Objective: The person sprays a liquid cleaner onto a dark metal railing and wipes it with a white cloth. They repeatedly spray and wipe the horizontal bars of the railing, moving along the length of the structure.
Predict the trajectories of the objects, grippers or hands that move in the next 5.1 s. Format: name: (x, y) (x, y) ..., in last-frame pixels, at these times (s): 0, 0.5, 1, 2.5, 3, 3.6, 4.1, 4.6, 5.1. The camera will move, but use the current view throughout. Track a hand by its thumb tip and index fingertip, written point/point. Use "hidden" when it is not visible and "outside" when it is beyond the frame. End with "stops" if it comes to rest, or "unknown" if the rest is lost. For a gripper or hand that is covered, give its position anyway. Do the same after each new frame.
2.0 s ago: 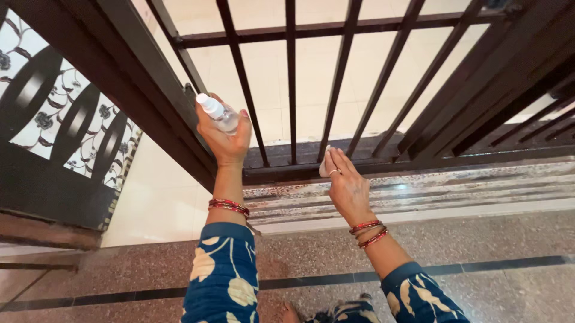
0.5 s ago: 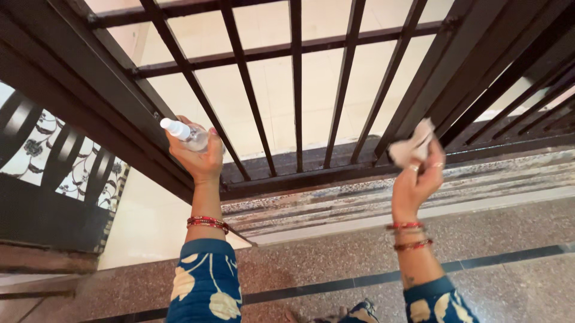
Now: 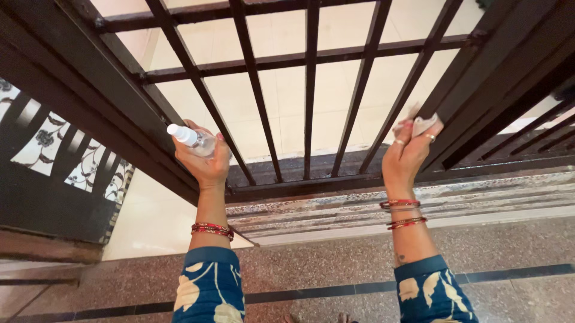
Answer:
white cloth: (420, 124) (388, 176) (401, 92) (344, 146) (340, 144) (296, 176) (285, 134) (269, 177) (234, 147)
right hand: (408, 124)/(427, 112) (387, 176)/(397, 163) (390, 99)/(404, 79) (334, 143)/(337, 139) (337, 140)/(351, 121) (303, 184)/(293, 171) (288, 139)/(283, 124) (277, 184)/(264, 173) (249, 167)/(231, 153)

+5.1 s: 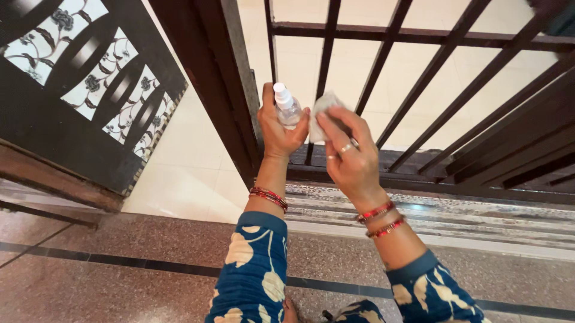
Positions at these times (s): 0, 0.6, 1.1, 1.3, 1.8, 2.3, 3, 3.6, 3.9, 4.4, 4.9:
small clear spray bottle: (287, 106) (284, 107) (284, 107) (286, 107) (285, 107) (285, 107) (278, 103) stops
white cloth: (324, 115) (299, 164) (309, 166) (334, 179) (333, 170) (310, 168) (450, 201) (508, 117) (446, 165) (454, 132) (420, 161)
right hand: (332, 139)/(323, 120) (305, 180)/(293, 167) (305, 189)/(291, 175) (342, 182)/(339, 171) (323, 178)/(332, 171) (313, 177)/(308, 176) (453, 210)/(461, 192) (514, 116)/(537, 101) (453, 161)/(456, 154) (468, 128)/(467, 115) (428, 158)/(434, 149)

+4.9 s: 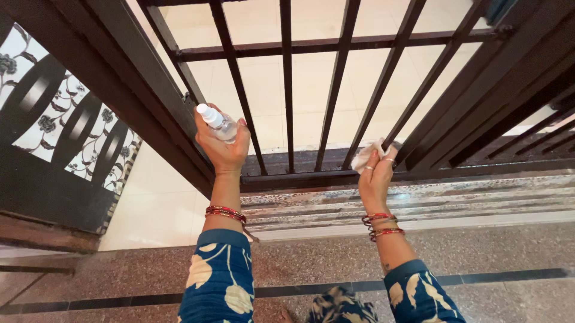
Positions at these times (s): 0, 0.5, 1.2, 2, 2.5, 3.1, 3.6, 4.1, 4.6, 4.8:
white cloth: (370, 155) (363, 126) (341, 170) (314, 150) (307, 142) (284, 172) (256, 145) (249, 174) (274, 188) (265, 187)
right hand: (376, 151)/(381, 141) (371, 127)/(377, 117) (346, 175)/(341, 161) (318, 152)/(313, 142) (312, 143)/(307, 128) (285, 173)/(279, 165) (261, 153)/(251, 143) (251, 194)/(241, 178) (276, 193)/(272, 178) (262, 187)/(265, 172)

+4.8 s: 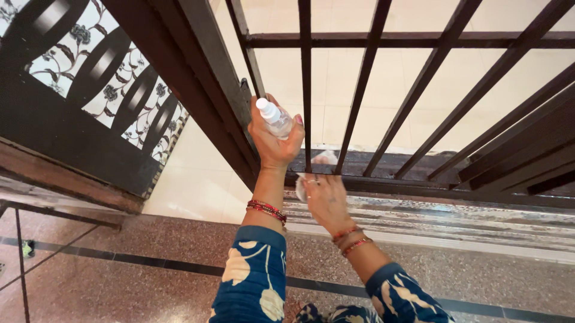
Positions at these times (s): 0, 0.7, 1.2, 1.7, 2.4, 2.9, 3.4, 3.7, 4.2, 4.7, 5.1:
small clear spray bottle: (275, 118) (272, 116) (277, 116) (280, 118) (282, 119) (281, 120) (275, 114) (272, 115) (268, 111) stops
white cloth: (307, 182) (391, 182) (377, 194) (306, 151) (362, 126) (327, 177) (377, 129) (355, 170) (426, 123) (395, 179) (462, 124)
left hand: (298, 116)/(267, 93) (299, 113)/(276, 98) (300, 114)/(279, 99) (298, 117)/(277, 102) (300, 118)/(279, 101) (298, 120)/(279, 102) (296, 112)/(274, 99) (293, 112)/(271, 98) (291, 108)/(270, 97) stops
right hand: (304, 181)/(309, 167) (386, 185)/(388, 176) (383, 204)/(378, 187) (310, 155)/(303, 145) (370, 134)/(362, 122) (338, 186)/(328, 172) (387, 142)/(377, 125) (366, 182)/(355, 169) (437, 142)/(436, 124) (403, 188)/(395, 174) (468, 141)/(469, 123)

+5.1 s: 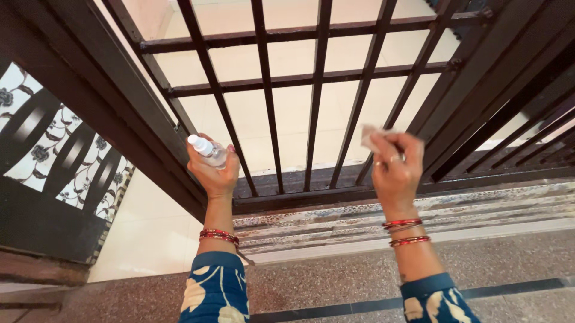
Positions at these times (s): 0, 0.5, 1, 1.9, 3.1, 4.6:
small clear spray bottle: (208, 151) (208, 150) (204, 151) (208, 152) (221, 156) (220, 152)
white cloth: (372, 136) (365, 189) (398, 148) (330, 193) (251, 179) (308, 138)
right hand: (381, 149)/(376, 135) (374, 195)/(367, 188) (402, 160)/(401, 145) (315, 209)/(316, 189) (255, 188)/(245, 181) (313, 152)/(307, 139)

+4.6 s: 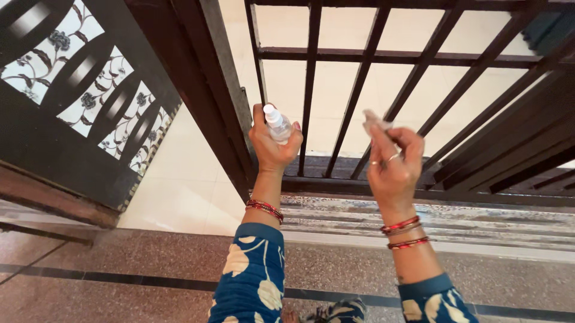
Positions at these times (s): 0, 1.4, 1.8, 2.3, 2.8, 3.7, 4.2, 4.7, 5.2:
small clear spray bottle: (278, 124) (274, 122) (271, 120) (268, 120) (265, 119) (270, 123) (279, 125) stops
white cloth: (375, 123) (379, 172) (461, 123) (407, 173) (483, 131) (390, 183) (305, 167) (312, 158) (305, 176)
right hand: (376, 138)/(374, 124) (382, 186)/(376, 175) (460, 142)/(469, 132) (408, 183)/(409, 176) (473, 147)/(478, 145) (374, 196)/(379, 179) (296, 192)/(285, 178) (330, 167)/(320, 155) (314, 187)/(300, 180)

